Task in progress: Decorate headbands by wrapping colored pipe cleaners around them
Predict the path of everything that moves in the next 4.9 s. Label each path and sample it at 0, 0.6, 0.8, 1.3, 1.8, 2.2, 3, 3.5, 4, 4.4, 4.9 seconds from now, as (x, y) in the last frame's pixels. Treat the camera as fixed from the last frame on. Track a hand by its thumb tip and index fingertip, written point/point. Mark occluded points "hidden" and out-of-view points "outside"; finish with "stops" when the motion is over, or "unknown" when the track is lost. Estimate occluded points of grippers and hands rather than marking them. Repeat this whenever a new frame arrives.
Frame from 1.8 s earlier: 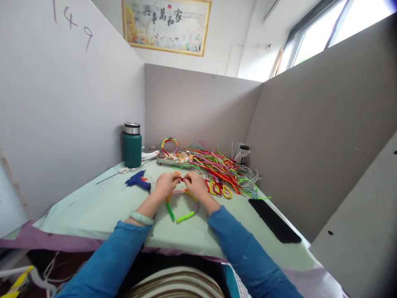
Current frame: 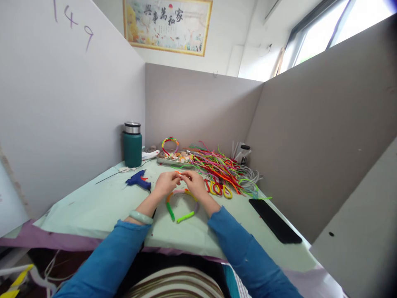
red pipe cleaner: (181, 177) (182, 177) (183, 176) (181, 176) (182, 174) (182, 175) (181, 179) (182, 179) (183, 189) (180, 176) (180, 176)
left hand: (180, 179)/(181, 182) (181, 179)/(182, 176) (185, 177)/(183, 178) (180, 178)/(180, 181) (183, 175)/(181, 176) (184, 176)/(181, 176) (182, 179)/(181, 182) (184, 181)/(180, 184) (184, 192)/(181, 194) (181, 176)/(180, 177) (182, 176)/(182, 177)
right hand: (184, 177)/(181, 176) (185, 176)/(183, 178) (185, 175)/(184, 177) (185, 175)/(182, 175) (185, 176)/(183, 177) (183, 177)/(182, 177) (183, 179)/(183, 182) (184, 178)/(184, 180) (184, 191)/(184, 190) (184, 177)/(184, 177) (183, 175)/(184, 177)

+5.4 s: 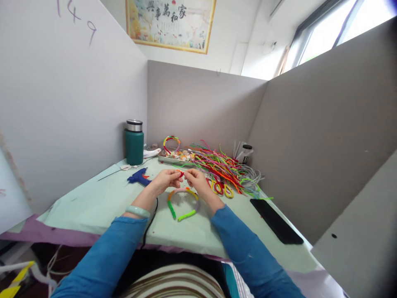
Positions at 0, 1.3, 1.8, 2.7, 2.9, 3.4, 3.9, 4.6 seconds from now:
left hand: (183, 174)/(181, 178) (185, 183)/(180, 188) (183, 176)/(182, 178) (184, 177)/(181, 180) (184, 177)/(181, 180) (182, 179)/(181, 181) (181, 178)/(181, 180) (182, 175)/(181, 176)

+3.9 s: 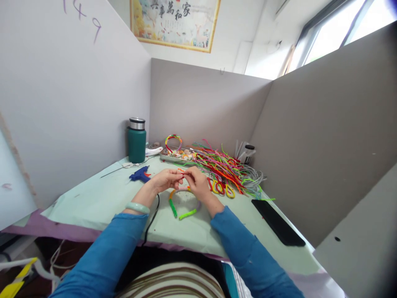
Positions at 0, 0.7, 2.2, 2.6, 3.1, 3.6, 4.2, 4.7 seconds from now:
red pipe cleaner: (183, 175) (182, 173) (117, 155) (148, 164) (152, 165) stops
blue hot glue gun: (141, 175) (141, 175) (153, 165) (170, 164) (166, 168) stops
left hand: (183, 177)/(183, 179) (184, 174)/(183, 175) (118, 156)/(118, 156) (150, 164)/(149, 165) (153, 165)/(152, 167) (155, 167)/(153, 168) stops
right hand: (186, 176)/(184, 176) (191, 171)/(187, 172) (157, 171)/(157, 167) (171, 170)/(171, 174) (165, 174)/(167, 179) stops

